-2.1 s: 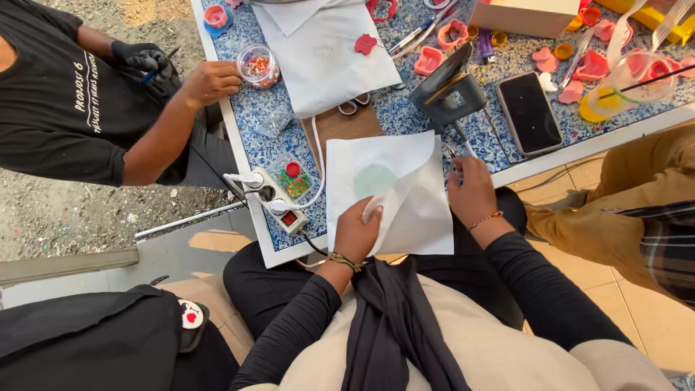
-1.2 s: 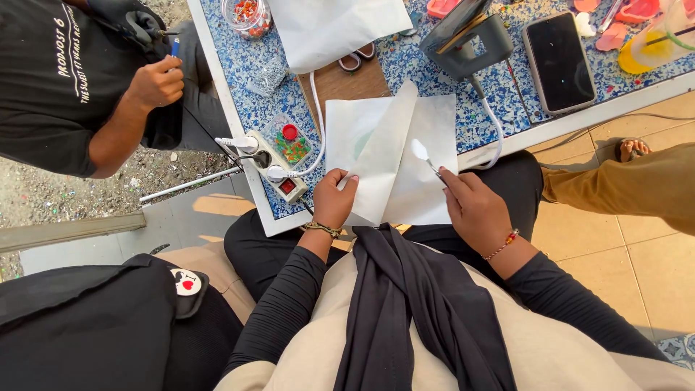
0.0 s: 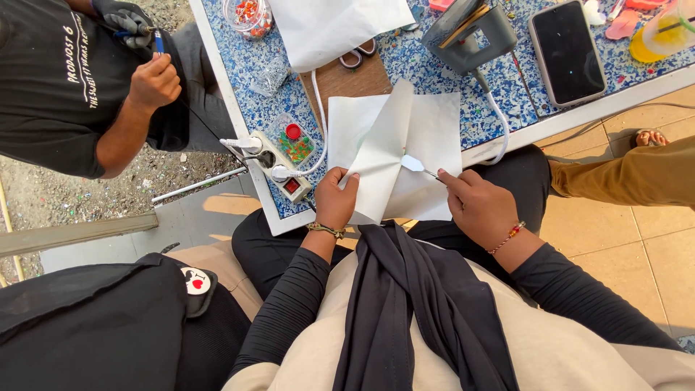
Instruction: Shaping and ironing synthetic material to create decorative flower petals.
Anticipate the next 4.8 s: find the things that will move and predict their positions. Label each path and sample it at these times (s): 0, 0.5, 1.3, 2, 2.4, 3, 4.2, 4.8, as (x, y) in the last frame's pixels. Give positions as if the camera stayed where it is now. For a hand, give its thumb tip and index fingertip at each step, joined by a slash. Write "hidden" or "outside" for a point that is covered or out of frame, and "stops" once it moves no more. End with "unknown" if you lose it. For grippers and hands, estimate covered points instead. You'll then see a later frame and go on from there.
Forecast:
folded white parchment sheet: (393, 157) (410, 171) (397, 164) (397, 161) (397, 161) (394, 160) (395, 161) (337, 156)
left hand: (356, 175)/(353, 178) (377, 188)/(368, 184) (373, 164)/(366, 167) (371, 163)/(363, 168) (359, 157)/(353, 161) (363, 159)/(356, 160) (360, 155)/(354, 159) (204, 148)/(203, 153)
right hand: (450, 190)/(438, 174) (457, 201)/(449, 181) (447, 187)/(440, 169) (449, 186)/(440, 168) (454, 190)/(447, 174) (449, 181)/(441, 163) (455, 188)/(440, 171) (457, 176)/(445, 159)

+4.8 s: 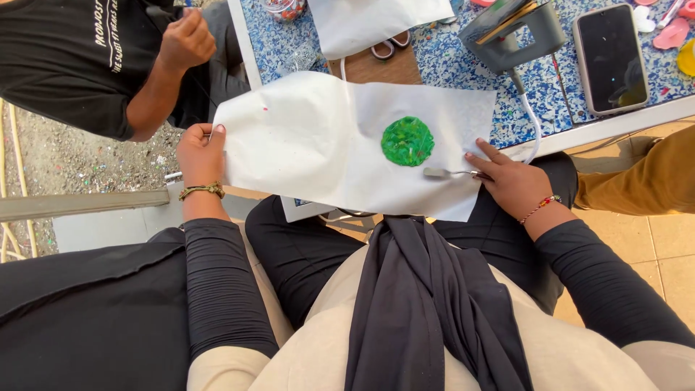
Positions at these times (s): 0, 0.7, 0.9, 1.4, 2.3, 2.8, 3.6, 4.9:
folded white parchment sheet: (356, 147) (360, 154) (358, 163) (360, 167) (362, 181) (368, 161) stops
green melted plastic piece: (407, 142) (399, 144) (390, 150) (386, 156) (400, 165) (414, 139) stops
metal palette knife with dark handle: (465, 173) (496, 144) (497, 137) (522, 112) (533, 120) (526, 137) (441, 184) (438, 153)
left hand: (222, 127)/(220, 132) (234, 173)/(233, 174) (227, 184)/(229, 183) (220, 188)/(223, 185) (227, 194)/(232, 190) (253, 199)/(254, 196) (406, 225)/(410, 209) (402, 222)/(414, 200)
right hand: (476, 178)/(465, 159) (487, 168)/(507, 147) (489, 162)/(508, 137) (506, 143)/(509, 130) (515, 150)/(514, 140) (517, 155)/(523, 137) (460, 204)/(448, 181) (462, 173)/(446, 152)

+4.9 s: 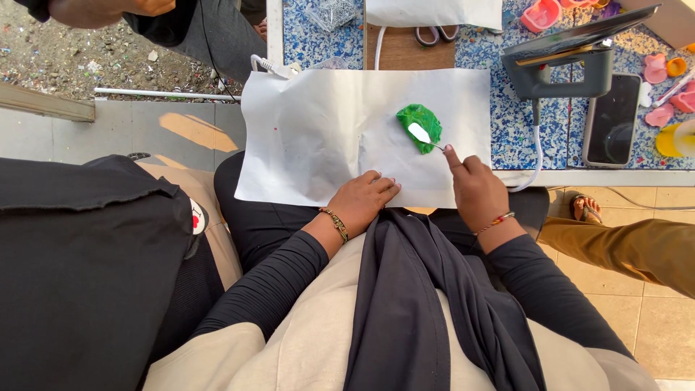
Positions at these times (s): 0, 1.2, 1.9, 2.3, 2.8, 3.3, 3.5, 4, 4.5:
folded white parchment sheet: (363, 138) (361, 142) (357, 144) (361, 150) (370, 161) (369, 163) (368, 149) (361, 145) (359, 143)
metal palette knife with dark handle: (439, 147) (441, 133) (448, 166) (453, 152) (482, 150) (454, 158) (458, 155) (460, 150) (464, 183)
left hand: (381, 204)/(398, 186) (380, 203)/(399, 186) (390, 201)/(408, 186) (389, 204)/(410, 191) (392, 209)/(414, 196) (390, 210)/(411, 195) (393, 200)/(414, 185) (386, 201)/(401, 187) (395, 201)/(426, 183)
right hand: (453, 172)/(446, 148) (458, 144)/(453, 132) (462, 190)/(456, 169) (467, 169)/(464, 158) (497, 165)/(484, 159) (470, 174)/(467, 153) (465, 172)/(461, 153) (481, 160)/(466, 152) (467, 204)/(468, 184)

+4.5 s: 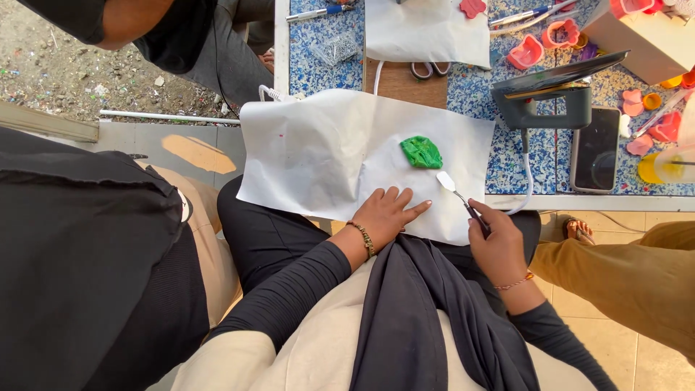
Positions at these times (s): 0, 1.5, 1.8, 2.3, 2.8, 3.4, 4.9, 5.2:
green melted plastic piece: (420, 152) (408, 151) (413, 148) (419, 145) (420, 148) (420, 148) (414, 144) (448, 118)
metal palette knife with dark handle: (465, 201) (426, 164) (437, 181) (455, 181) (445, 148) (449, 191) (440, 165) (466, 148)
left hand: (399, 218)/(429, 201) (408, 228)/(429, 202) (408, 227)/(428, 203) (404, 224)/(415, 209) (402, 223)/(414, 208) (396, 209)/(402, 192) stops
right hand: (469, 221)/(469, 202) (437, 168)/(439, 163) (459, 213)/(448, 194) (470, 200)/(467, 183) (461, 142)/(463, 142) (456, 213)/(456, 191) (455, 178)/(456, 171) (468, 162)/(464, 168)

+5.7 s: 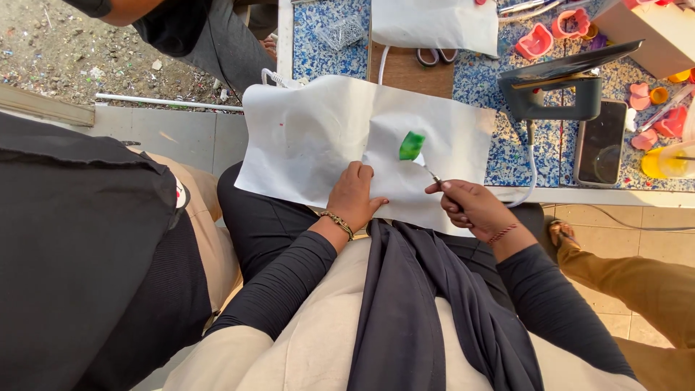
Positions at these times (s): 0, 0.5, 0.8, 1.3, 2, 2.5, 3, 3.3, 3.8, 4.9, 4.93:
green melted plastic piece: (412, 146) (412, 154) (413, 156) (413, 157) (421, 143) (405, 155) (413, 148) (412, 159) stops
metal palette knife with dark handle: (434, 177) (450, 167) (458, 156) (443, 175) (448, 175) (431, 178) (431, 185) (435, 199) (486, 185) (505, 184) (505, 181)
left hand: (386, 203)/(371, 175) (384, 205)/(374, 166) (383, 206)/(374, 167) (383, 207)/(373, 168) (383, 206)/(373, 168) (383, 207)/(373, 169) (384, 205)/(373, 168) (382, 207)/(373, 167) (316, 151)/(301, 131) (255, 121)/(254, 122) (253, 119)/(252, 120)
right hand: (446, 185)/(430, 192) (464, 185)/(459, 165) (485, 174)/(470, 156) (463, 202)/(453, 175) (462, 180)/(443, 187) (437, 193)/(442, 177) (448, 199)/(440, 194) (448, 200)/(437, 213) (475, 206)/(479, 203) (491, 203)/(501, 206) (490, 202)/(500, 205)

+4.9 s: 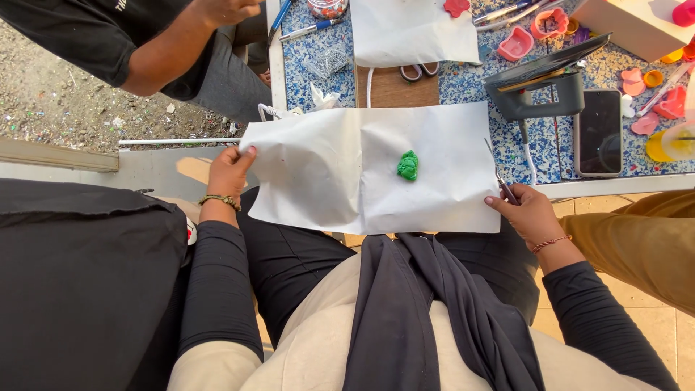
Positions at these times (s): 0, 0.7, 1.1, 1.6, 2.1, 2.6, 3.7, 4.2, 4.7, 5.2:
folded white parchment sheet: (364, 169) (361, 160) (395, 159) (418, 147) (424, 156) (418, 157) (406, 152) (409, 155) (409, 148) (404, 133)
green melted plastic piece: (407, 166) (400, 151) (400, 151) hidden hidden hidden hidden hidden hidden hidden
metal palette knife with dark handle: (500, 177) (482, 171) (379, 169) (483, 200) hidden hidden (529, 150) (525, 141) (520, 129) (513, 113)
dark gray clothes iron: (538, 87) (538, 87) (538, 87) (538, 87) (538, 87) (538, 87) (538, 87) (526, 58) (464, 129) (390, 144)
left hand: (249, 147)/(249, 148) (289, 142)/(257, 97) (346, 136)/(314, 61) (469, 130)/(429, 67) (372, 112)/(357, 86) (378, 111)/(370, 90) (351, 209)/(345, 194) (357, 197)/(344, 180) (363, 174)/(355, 177) (348, 180)/(353, 185)
right hand: (488, 199)/(499, 202) (484, 187)/(494, 174) (401, 194)/(392, 166) (482, 207)/(482, 189) (476, 212)/(475, 203) (476, 213)/(475, 203) (530, 165)/(540, 149) (542, 73)/(552, 70) (468, 116)/(493, 113) (386, 136)/(410, 131)

